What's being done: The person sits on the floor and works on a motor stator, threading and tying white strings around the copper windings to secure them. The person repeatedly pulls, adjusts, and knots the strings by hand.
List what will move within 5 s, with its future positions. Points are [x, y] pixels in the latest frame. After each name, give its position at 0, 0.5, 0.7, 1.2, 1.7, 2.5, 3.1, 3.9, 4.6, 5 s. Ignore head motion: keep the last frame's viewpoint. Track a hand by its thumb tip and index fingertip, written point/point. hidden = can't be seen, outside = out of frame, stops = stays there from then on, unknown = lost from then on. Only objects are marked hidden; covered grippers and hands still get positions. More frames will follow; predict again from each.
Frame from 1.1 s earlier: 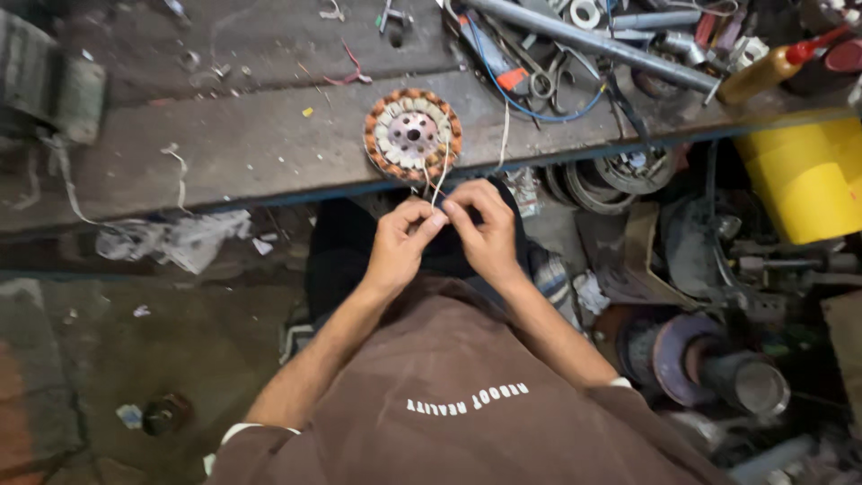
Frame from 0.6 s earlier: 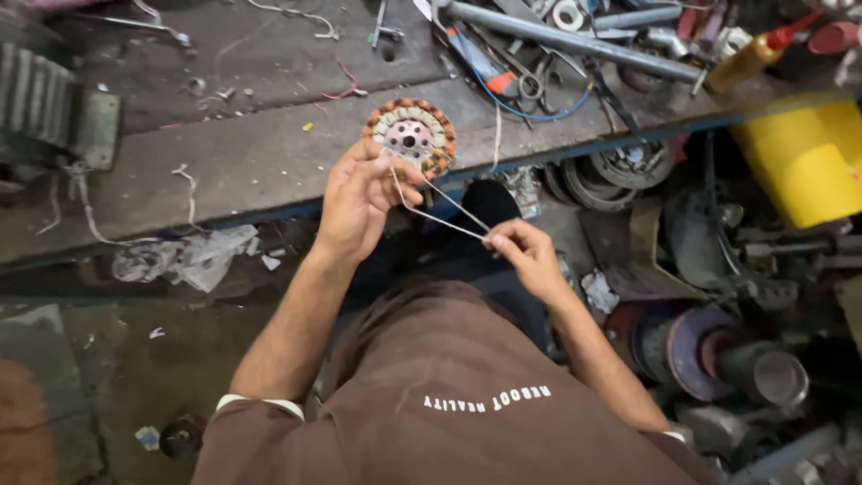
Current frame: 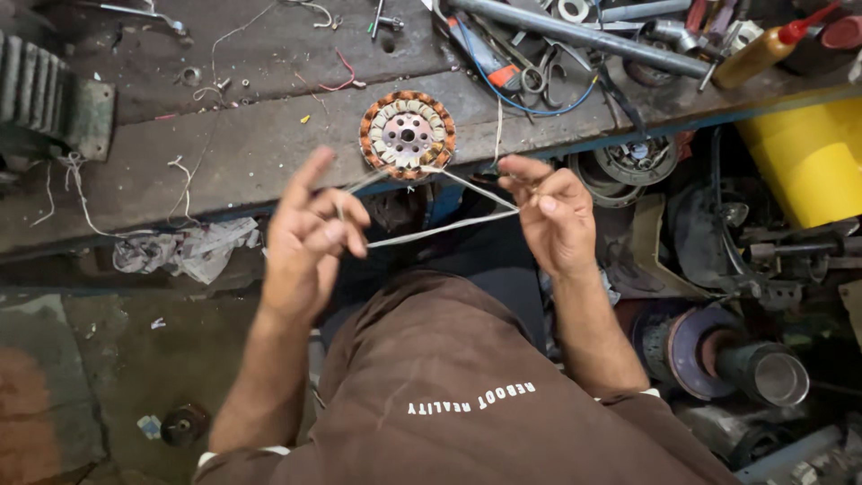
white binding string: [465, 222] [474, 194] [475, 210] [469, 227] [480, 240] [426, 185] [452, 198] [450, 204] [464, 206] [442, 189]
left hand: [344, 229]/[331, 151] [399, 191]/[383, 86] [448, 128]/[445, 27] [422, 165]/[441, 141] [400, 138]/[400, 92] [412, 166]/[417, 138] [424, 169]/[433, 152] [423, 172]/[432, 154] [435, 169]/[424, 155] [394, 292]/[411, 269]
right hand: [540, 201]/[535, 204] [591, 190]/[589, 206] [554, 229]/[558, 244] [573, 249]/[578, 260] [553, 263]/[560, 257] [437, 224]/[441, 198] [472, 241]/[464, 255] [509, 233]/[509, 264] [500, 207]/[507, 204] [456, 222]/[467, 190]

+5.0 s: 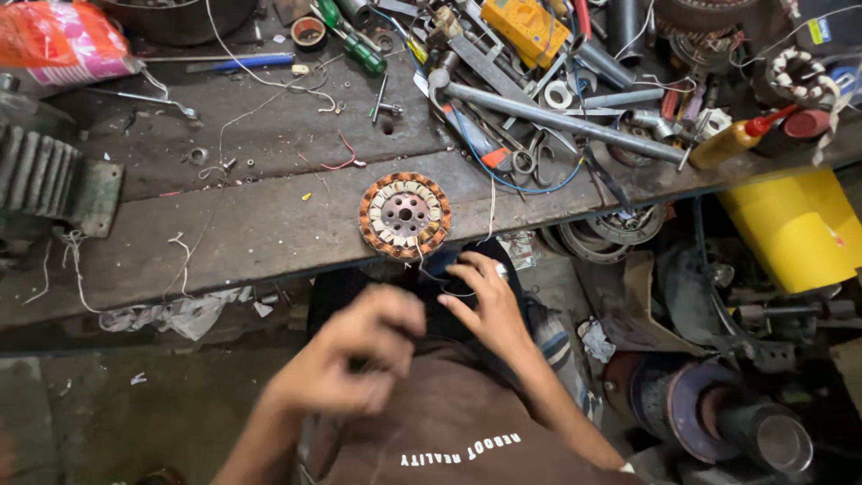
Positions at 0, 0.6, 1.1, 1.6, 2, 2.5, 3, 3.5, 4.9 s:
white binding string: [426, 269] [412, 264] [404, 275] [404, 271] [398, 257] [408, 265] [400, 264] [402, 263] [404, 254]
left hand: [381, 388]/[397, 363] [391, 266]/[383, 251] [393, 252]/[389, 238] [394, 241]/[391, 232] [382, 246]/[389, 238] [384, 245]/[385, 243] [385, 250]/[383, 240] [389, 254]/[382, 243] [392, 260]/[391, 240]
right hand: [441, 301]/[450, 270] [422, 285]/[415, 291] [421, 293]/[421, 286] [411, 289]/[412, 285] [406, 280]/[402, 263] [416, 288]/[411, 287] [424, 275]/[417, 281] [431, 265]/[425, 274] [430, 245]/[427, 258]

